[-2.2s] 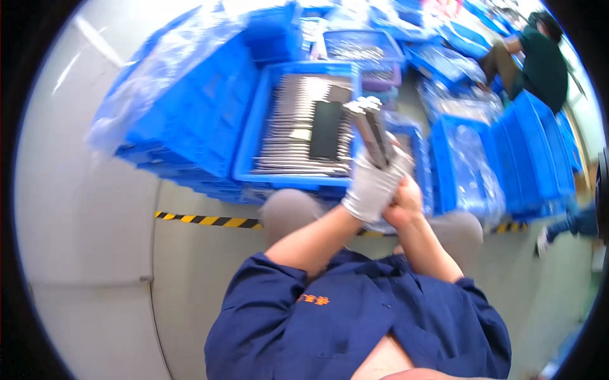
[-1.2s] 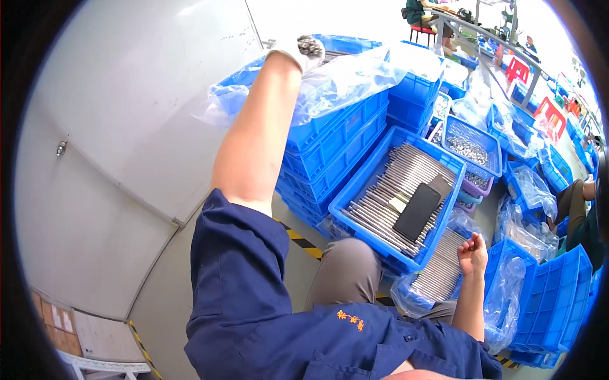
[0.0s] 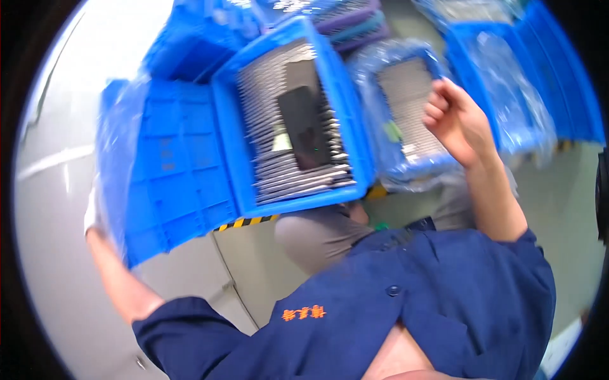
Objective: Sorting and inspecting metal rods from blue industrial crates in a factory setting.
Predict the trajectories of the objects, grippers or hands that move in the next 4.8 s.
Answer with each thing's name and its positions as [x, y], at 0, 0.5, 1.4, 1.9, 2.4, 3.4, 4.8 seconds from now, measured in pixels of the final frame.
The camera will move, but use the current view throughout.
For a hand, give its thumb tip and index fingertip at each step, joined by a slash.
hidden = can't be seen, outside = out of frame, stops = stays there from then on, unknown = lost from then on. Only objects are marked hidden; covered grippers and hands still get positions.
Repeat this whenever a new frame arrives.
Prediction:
bundle of metal rods: hidden hidden hidden hidden hidden [421, 83] [425, 204]
left hand: [91, 192]/[100, 201] [458, 59]/[461, 52] [413, 93]/[415, 83] [419, 98]/[410, 80] [423, 105]/[424, 86] [437, 69]/[430, 69] [415, 266]/[447, 243]
right hand: [446, 81]/[438, 90] [566, 137]/[559, 137] [550, 131]/[545, 138] [543, 125]/[538, 132] [543, 125]/[539, 134] [540, 127]/[531, 126] [410, 206]/[407, 201]

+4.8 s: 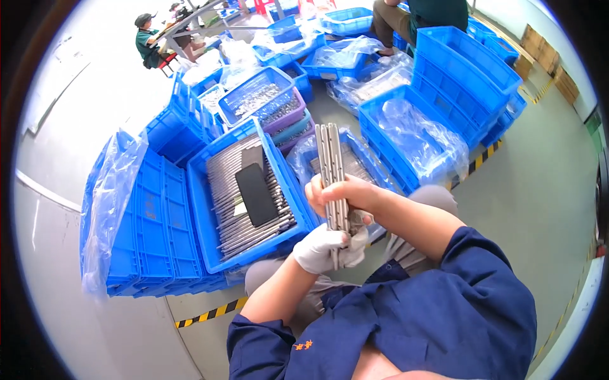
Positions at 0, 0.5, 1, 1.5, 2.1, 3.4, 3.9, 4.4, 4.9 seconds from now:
bundle of metal rods: [334, 190] [309, 170] [301, 175] [310, 180] [309, 178] [298, 185] [308, 187] [310, 189] [309, 181]
small metal ring gauge: hidden hidden [355, 124] [348, 134] hidden hidden [351, 147] [351, 151] hidden
left hand: [344, 232]/[370, 221] [327, 195]/[332, 197] [317, 200]/[320, 197] [325, 202]/[326, 200] [322, 204]/[324, 201] [314, 205]/[314, 198] [324, 210]/[322, 205] [324, 212]/[323, 208] [322, 201]/[324, 196]
right hand: [324, 194]/[325, 199] [351, 181]/[334, 178] [359, 123]/[346, 119] [350, 136]/[344, 126] [343, 163]/[336, 161] [352, 175]/[347, 178] [353, 147]/[347, 146] [352, 154]/[346, 152] [329, 182]/[326, 183]

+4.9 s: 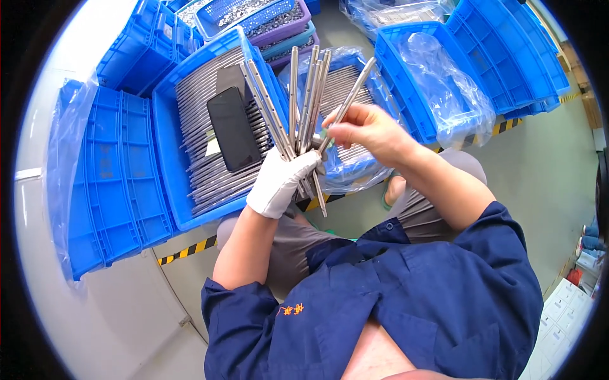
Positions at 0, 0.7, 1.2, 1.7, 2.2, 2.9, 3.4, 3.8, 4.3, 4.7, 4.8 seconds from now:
bundle of metal rods: [301, 123] [295, 133] [288, 135] [309, 139] [306, 139] [299, 131] [290, 129] [270, 129] [316, 142] [313, 146] [311, 149]
small metal ring gauge: hidden hidden hidden [376, 96] [373, 107] hidden hidden hidden hidden [346, 124] [347, 123]
left hand: [317, 156]/[319, 146] [323, 158]/[323, 136] [312, 168]/[317, 145] [329, 168]/[327, 164] [327, 172]/[323, 163] [320, 161]/[321, 154] [319, 161]/[319, 143] [301, 154]/[295, 131] [333, 174]/[332, 164] stops
right hand: [330, 130]/[324, 128] [334, 180]/[328, 186] [358, 122]/[350, 122] [375, 102]/[369, 94] [363, 118]/[360, 106] [336, 130]/[332, 128] [328, 169]/[329, 176] [352, 239]/[347, 236] [356, 119]/[348, 115] [349, 135]/[343, 122] [350, 134]/[344, 122]

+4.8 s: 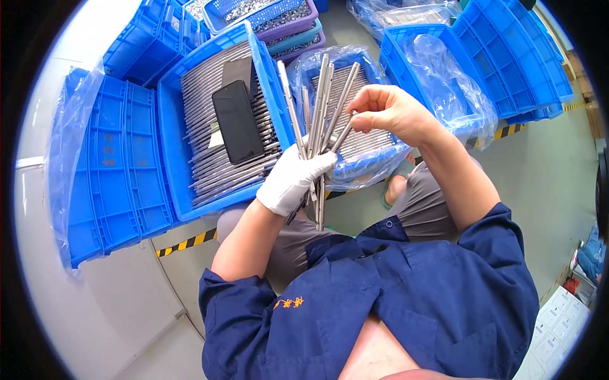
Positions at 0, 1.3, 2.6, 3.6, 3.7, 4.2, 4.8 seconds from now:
bundle of metal rods: [316, 138] [291, 126] [318, 141] [294, 133] [298, 133] [281, 132] [319, 144]
small metal ring gauge: [353, 114] hidden hidden hidden hidden hidden [360, 102]
left hand: [337, 160]/[335, 154] [317, 144]/[314, 127] [333, 173]/[337, 156] [318, 148]/[317, 124] [321, 146]/[319, 124] [303, 142]/[301, 121] [339, 171]/[341, 156]
right hand: [355, 125]/[350, 113] [349, 122]/[345, 127] [357, 121]/[347, 108] [331, 151]/[332, 160] [329, 164]/[331, 172] [341, 237]/[338, 237] [358, 110]/[350, 105]

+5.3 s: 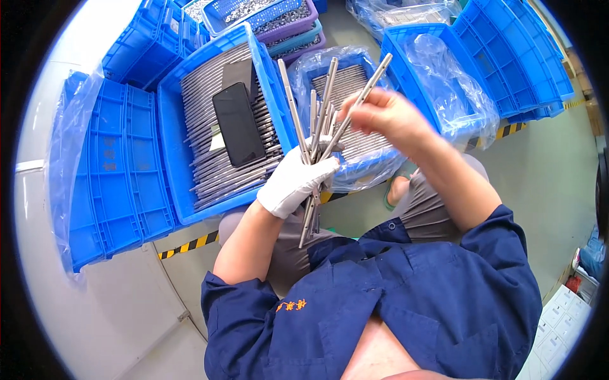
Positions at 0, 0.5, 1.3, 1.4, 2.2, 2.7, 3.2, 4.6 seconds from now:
bundle of metal rods: [317, 147] [296, 137] [326, 162] [329, 162] [322, 162] [297, 148] [271, 152] [334, 190]
small metal ring gauge: hidden hidden [384, 77] [385, 93] hidden hidden hidden hidden
left hand: [341, 164]/[339, 151] [320, 152]/[319, 129] [338, 183]/[345, 175] [340, 186]/[346, 178] [342, 179]/[348, 167] [322, 152]/[317, 117] [278, 136]/[266, 105] [366, 185]/[363, 155]
right hand: [355, 109]/[347, 106] [331, 160]/[331, 170] [388, 77]/[375, 77] [392, 91]/[377, 90] [352, 129]/[343, 120] [355, 121]/[351, 128] [341, 255]/[340, 255] [354, 118]/[348, 119]

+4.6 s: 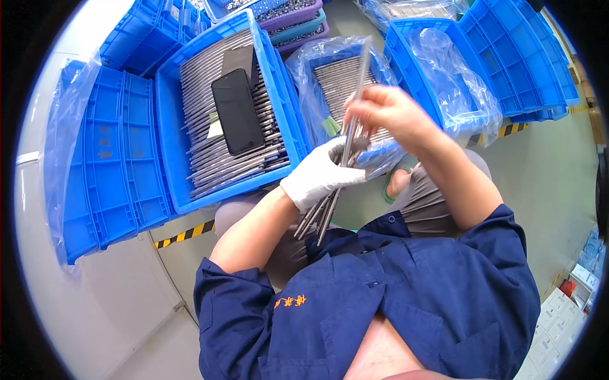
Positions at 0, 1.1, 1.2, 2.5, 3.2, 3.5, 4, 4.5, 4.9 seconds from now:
bundle of metal rods: [333, 180] [336, 179] [344, 182] [227, 126] [59, 119] [42, 205] [99, 228] [85, 228] [85, 228]
left hand: [366, 176]/[363, 145] [338, 146]/[342, 141] [351, 155]/[354, 151] [265, 166]/[267, 148] [38, 126]/[57, 107] [41, 192]/[40, 188] [92, 217]/[94, 214] [45, 210]/[40, 198] [97, 177]/[104, 171]
right hand: [356, 106]/[349, 108] [362, 98]/[351, 96] [352, 99]/[341, 99] [365, 64]/[356, 61] [404, 112]/[400, 116] [412, 63]/[408, 70] [366, 33]/[362, 47] [126, 27]/[131, 35] [65, 166]/[68, 173]

